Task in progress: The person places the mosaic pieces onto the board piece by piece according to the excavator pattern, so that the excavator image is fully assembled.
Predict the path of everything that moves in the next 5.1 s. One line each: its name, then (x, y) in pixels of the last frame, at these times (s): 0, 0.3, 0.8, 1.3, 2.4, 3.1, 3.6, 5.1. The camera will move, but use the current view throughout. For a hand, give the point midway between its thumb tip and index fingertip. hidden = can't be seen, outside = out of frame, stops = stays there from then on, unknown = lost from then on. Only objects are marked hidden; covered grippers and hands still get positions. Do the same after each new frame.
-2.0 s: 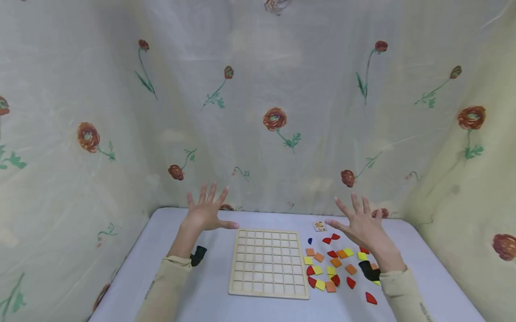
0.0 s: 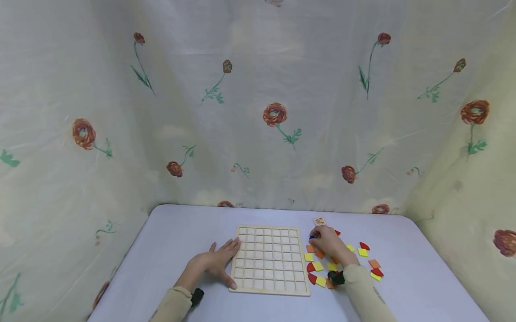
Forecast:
blue semicircle mosaic piece: (312, 238) (313, 237) (313, 238) (315, 238) (318, 239) (317, 241) (320, 243) (296, 244)
right hand: (311, 234) (313, 234) (313, 235) (315, 235) (317, 236) (317, 237) (321, 239) (296, 242)

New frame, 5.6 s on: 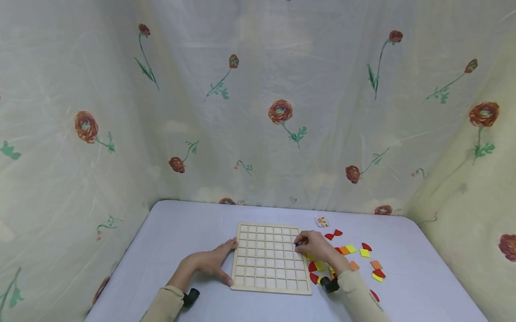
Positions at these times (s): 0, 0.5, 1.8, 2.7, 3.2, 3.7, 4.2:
yellow square mosaic piece: (319, 266) (319, 266) (319, 266) (320, 265) (310, 257) (299, 255) (297, 255)
right hand: (297, 241) (295, 241) (323, 247) (320, 260) (310, 252) (301, 250) (300, 249)

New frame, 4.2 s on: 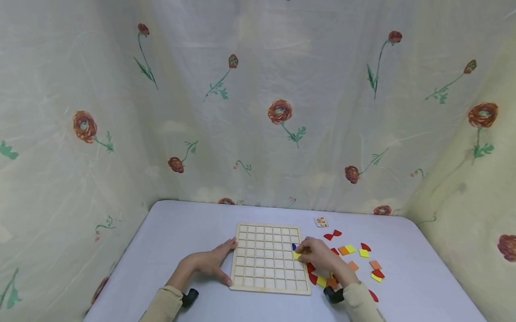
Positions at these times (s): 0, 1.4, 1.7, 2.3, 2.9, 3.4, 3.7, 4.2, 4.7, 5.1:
orange square mosaic piece: (311, 248) (311, 248) (311, 248) (312, 248) (293, 247) (287, 246) stops
right hand: (299, 250) (309, 250) (312, 243) (311, 243) (294, 241) (289, 240) (289, 241) (312, 242) (335, 248) (335, 251)

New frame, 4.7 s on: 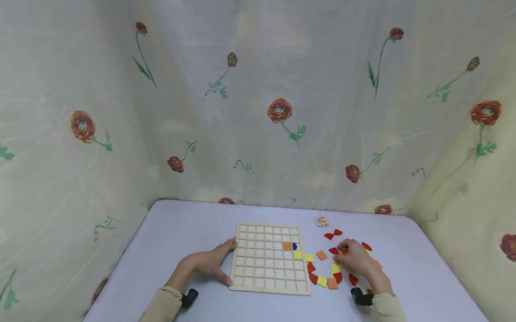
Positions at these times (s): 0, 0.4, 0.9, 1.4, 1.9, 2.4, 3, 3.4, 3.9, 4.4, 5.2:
orange square mosaic piece: (322, 255) (322, 255) (321, 256) (308, 253) (290, 255) stops
bright orange square mosaic piece: (344, 250) (344, 250) (344, 250) (344, 250) (344, 250) (344, 250) (343, 249) (343, 249) (339, 246) (291, 250) (279, 254)
right hand: (336, 248) (335, 251) (321, 250) (309, 247) (291, 249) (294, 244) (342, 245) (345, 246) (339, 243) (294, 244) (282, 247)

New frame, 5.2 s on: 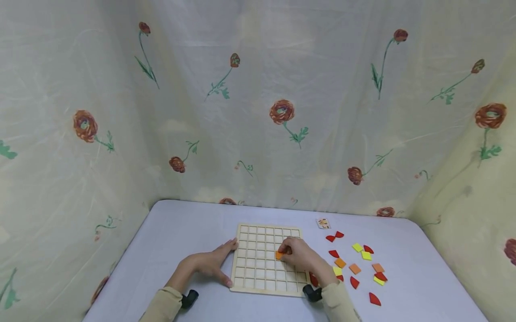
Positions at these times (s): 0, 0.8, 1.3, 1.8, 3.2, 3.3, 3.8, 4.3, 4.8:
bright orange square mosaic piece: (340, 263) (340, 263) (337, 260) (304, 250) (271, 255) stops
right hand: (283, 249) (338, 252) (338, 256) (305, 246) (275, 249) (277, 247) (320, 254) (349, 262) (348, 261)

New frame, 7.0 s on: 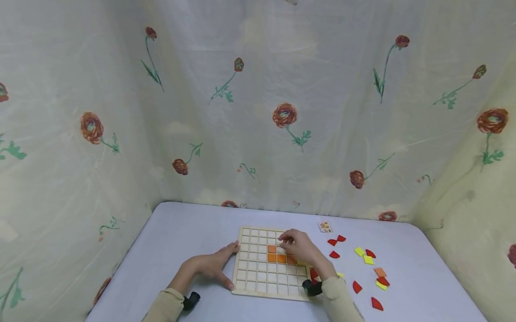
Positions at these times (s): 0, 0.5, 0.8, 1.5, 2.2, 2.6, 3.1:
red quarter-circle mosaic piece: (334, 255) (334, 253) (333, 254) (333, 257) (326, 253) (298, 250) (281, 250)
right hand: (284, 237) (329, 247) (333, 250) (337, 247) (327, 248) (300, 245) (284, 244)

